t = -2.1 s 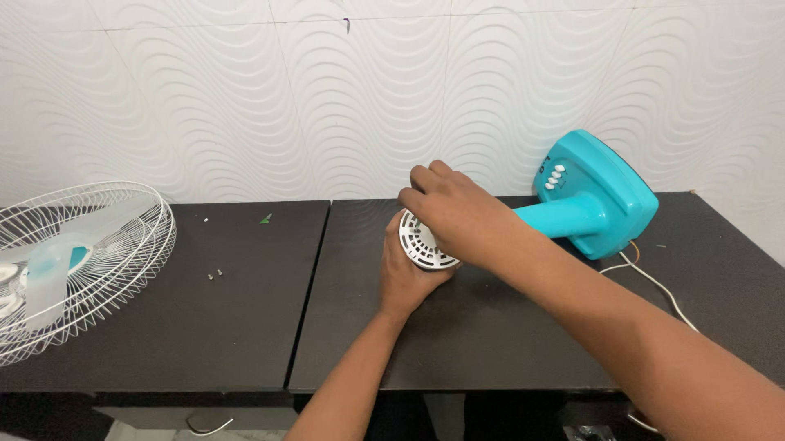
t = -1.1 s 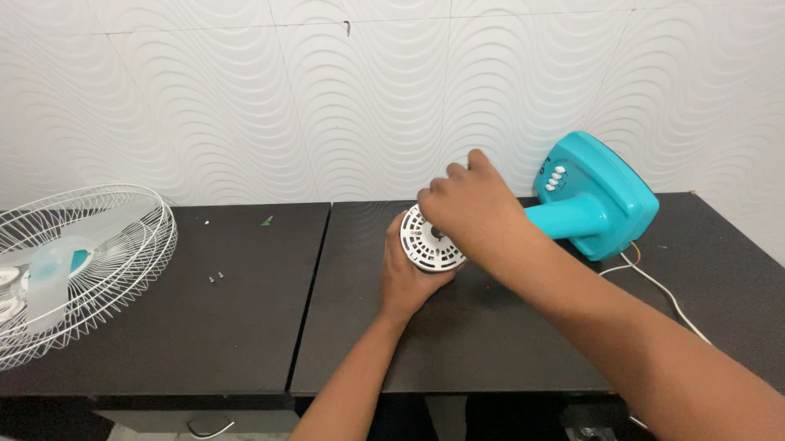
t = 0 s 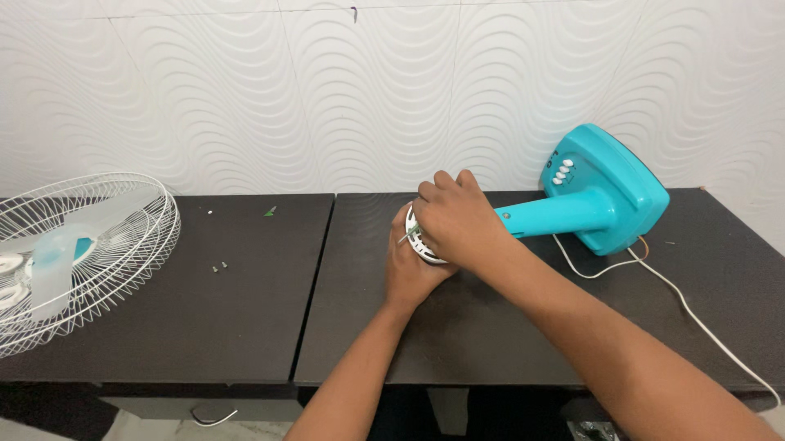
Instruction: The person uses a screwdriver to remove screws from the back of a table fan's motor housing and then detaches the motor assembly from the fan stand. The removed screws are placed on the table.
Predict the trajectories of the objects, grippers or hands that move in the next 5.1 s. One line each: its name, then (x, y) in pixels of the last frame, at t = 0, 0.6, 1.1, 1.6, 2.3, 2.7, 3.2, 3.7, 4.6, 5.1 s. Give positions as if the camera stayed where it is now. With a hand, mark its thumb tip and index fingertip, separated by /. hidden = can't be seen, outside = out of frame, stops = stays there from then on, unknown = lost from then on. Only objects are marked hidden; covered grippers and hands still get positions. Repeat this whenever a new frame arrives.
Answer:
green-handled screwdriver: (415, 230) (424, 228) (417, 232) (426, 226) (429, 219) (460, 217) (447, 242) (444, 227) stops
left hand: (467, 258)/(411, 202) (468, 258)/(410, 203) (466, 259)/(409, 203) (467, 257)/(411, 204) (468, 259)/(412, 204) (470, 260)/(420, 207) (464, 257)/(427, 209) (462, 254)/(430, 213) stops
right hand: (427, 225)/(430, 218) (430, 230)/(429, 220) (424, 231)/(431, 220) (433, 231)/(427, 224) (437, 215)/(437, 202) (451, 226)/(464, 208) (447, 250)/(458, 245) (443, 247)/(455, 240) (443, 250)/(458, 243) (445, 244)/(459, 242)

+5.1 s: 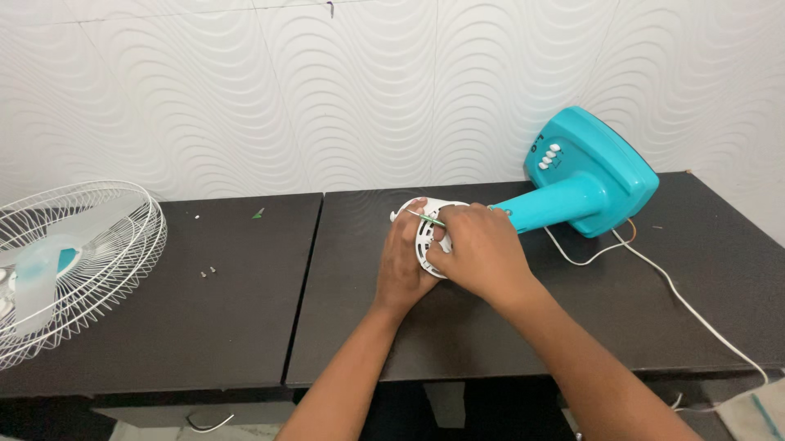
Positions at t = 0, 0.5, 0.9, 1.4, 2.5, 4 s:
green-handled screwdriver: (434, 222) (432, 220) (431, 220) (449, 215) (459, 247) (463, 229)
left hand: (454, 253)/(424, 210) (451, 250)/(423, 210) (453, 252)/(423, 211) (457, 258)/(422, 208) (456, 257)/(422, 208) (463, 266)/(422, 209)
right hand: (434, 240)/(449, 237) (433, 243)/(446, 236) (434, 244)/(449, 241) (447, 233)/(463, 229) (454, 254)/(456, 246) (458, 243)/(454, 228)

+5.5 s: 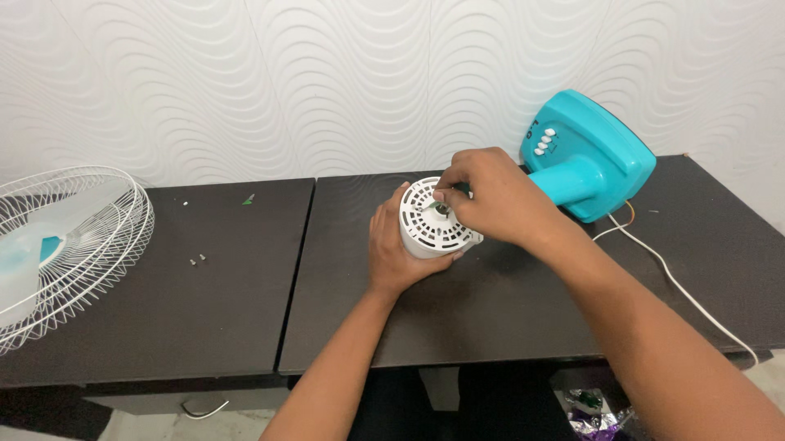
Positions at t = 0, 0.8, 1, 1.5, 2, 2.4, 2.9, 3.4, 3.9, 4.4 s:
green-handled screwdriver: (440, 202) (438, 206) (429, 211) (444, 197) (422, 172) (421, 178) (411, 171) (411, 175) (410, 177) (417, 185)
right hand: (440, 197)/(443, 193) (438, 199)/(440, 195) (433, 207)/(437, 204) (446, 190)/(450, 185) (429, 208)/(426, 198) (422, 209)/(428, 204) (422, 211)/(427, 196) (425, 223)/(433, 205) stops

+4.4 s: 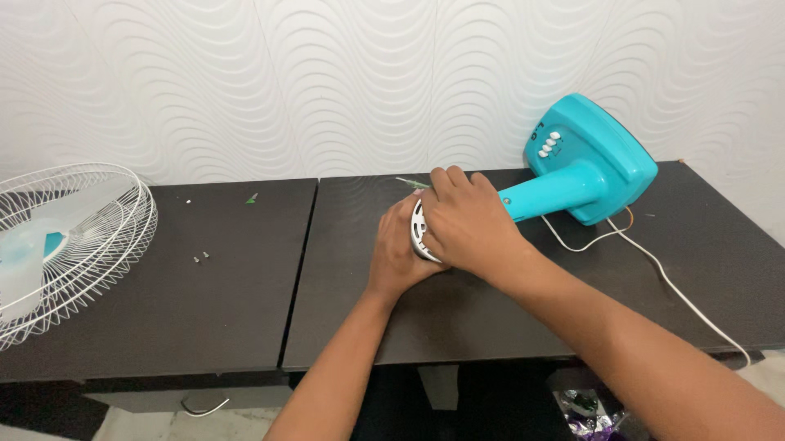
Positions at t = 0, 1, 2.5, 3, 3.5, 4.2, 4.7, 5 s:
green-handled screwdriver: (420, 185) (434, 188) (443, 185) (466, 228) (458, 233) (457, 234) (454, 223) (457, 222)
left hand: (461, 258)/(423, 194) (430, 226)/(419, 190) (433, 228)/(419, 191) (447, 241)/(420, 191) stops
right hand: (430, 227)/(437, 208) (426, 230)/(439, 217) (427, 225)/(440, 221) (464, 229)/(462, 218) (450, 233)/(453, 228) (449, 237)/(447, 229) (462, 229)/(461, 223) (463, 227)/(459, 221)

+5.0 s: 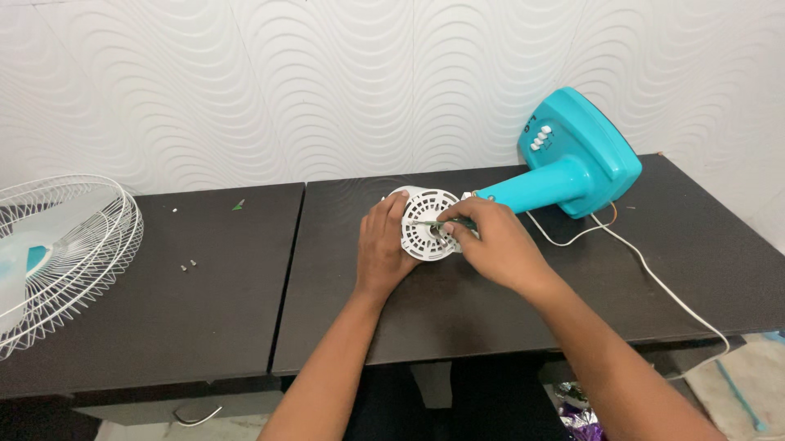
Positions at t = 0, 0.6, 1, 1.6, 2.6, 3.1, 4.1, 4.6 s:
teal fan stand with white motor housing: (530, 189) (531, 188) (530, 189) (532, 187) (536, 190) (529, 193) (519, 200) (519, 200)
green-handled screwdriver: (442, 222) (446, 221) (442, 201) (411, 206) (433, 238) (430, 248) (437, 249) (427, 275)
small metal screw: (414, 221) (414, 221) hidden hidden hidden hidden (408, 259) (379, 275)
left hand: (435, 242)/(406, 192) (437, 244)/(405, 192) (439, 244)/(404, 191) (436, 238)/(404, 192) (396, 251)/(409, 211) (409, 257)/(406, 241) (409, 258)/(410, 251) (375, 272)/(373, 265)
right hand: (447, 226)/(443, 220) (446, 224)/(439, 219) (428, 219)/(434, 206) (415, 224)/(427, 215) (418, 248)/(422, 250) (413, 253)/(417, 252) (418, 257)/(417, 255) (410, 273)/(411, 264)

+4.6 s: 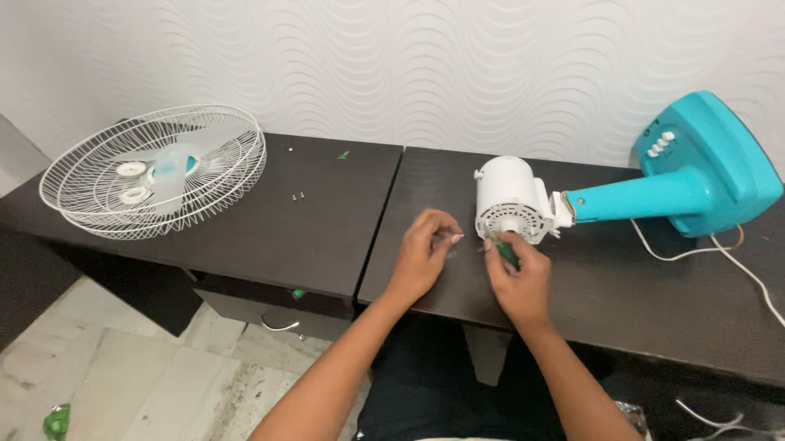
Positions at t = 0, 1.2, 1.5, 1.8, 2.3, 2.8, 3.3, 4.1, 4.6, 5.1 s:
teal fan stand with white motor housing: (633, 198) (633, 198) (633, 198) (633, 198) (633, 198) (633, 198) (633, 198) (622, 188) (599, 180) (595, 168)
green-handled screwdriver: (503, 249) (386, 222) (386, 222) (387, 223) (390, 230) (587, 244) (585, 248) (571, 205) (527, 158) (524, 122)
small metal screw: (457, 238) (288, 193) (287, 194) (284, 196) (294, 200) stops
left hand: (453, 235)/(452, 229) (279, 197)/(282, 197) (281, 198)/(283, 197) (282, 201)/(279, 193) (288, 214)/(271, 215) (377, 236)/(368, 213) (486, 178)/(463, 152) (468, 208)/(484, 163) (478, 241)/(475, 170) (447, 194)/(437, 178)
right hand: (486, 243)/(488, 235) (379, 227)/(383, 229) (379, 226)/(382, 230) (380, 228)/(383, 231) (383, 240)/(385, 237) (564, 265)/(577, 243) (567, 270)/(587, 249) (570, 211)/(578, 192) (540, 213)/(543, 170) (519, 188)/(534, 141)

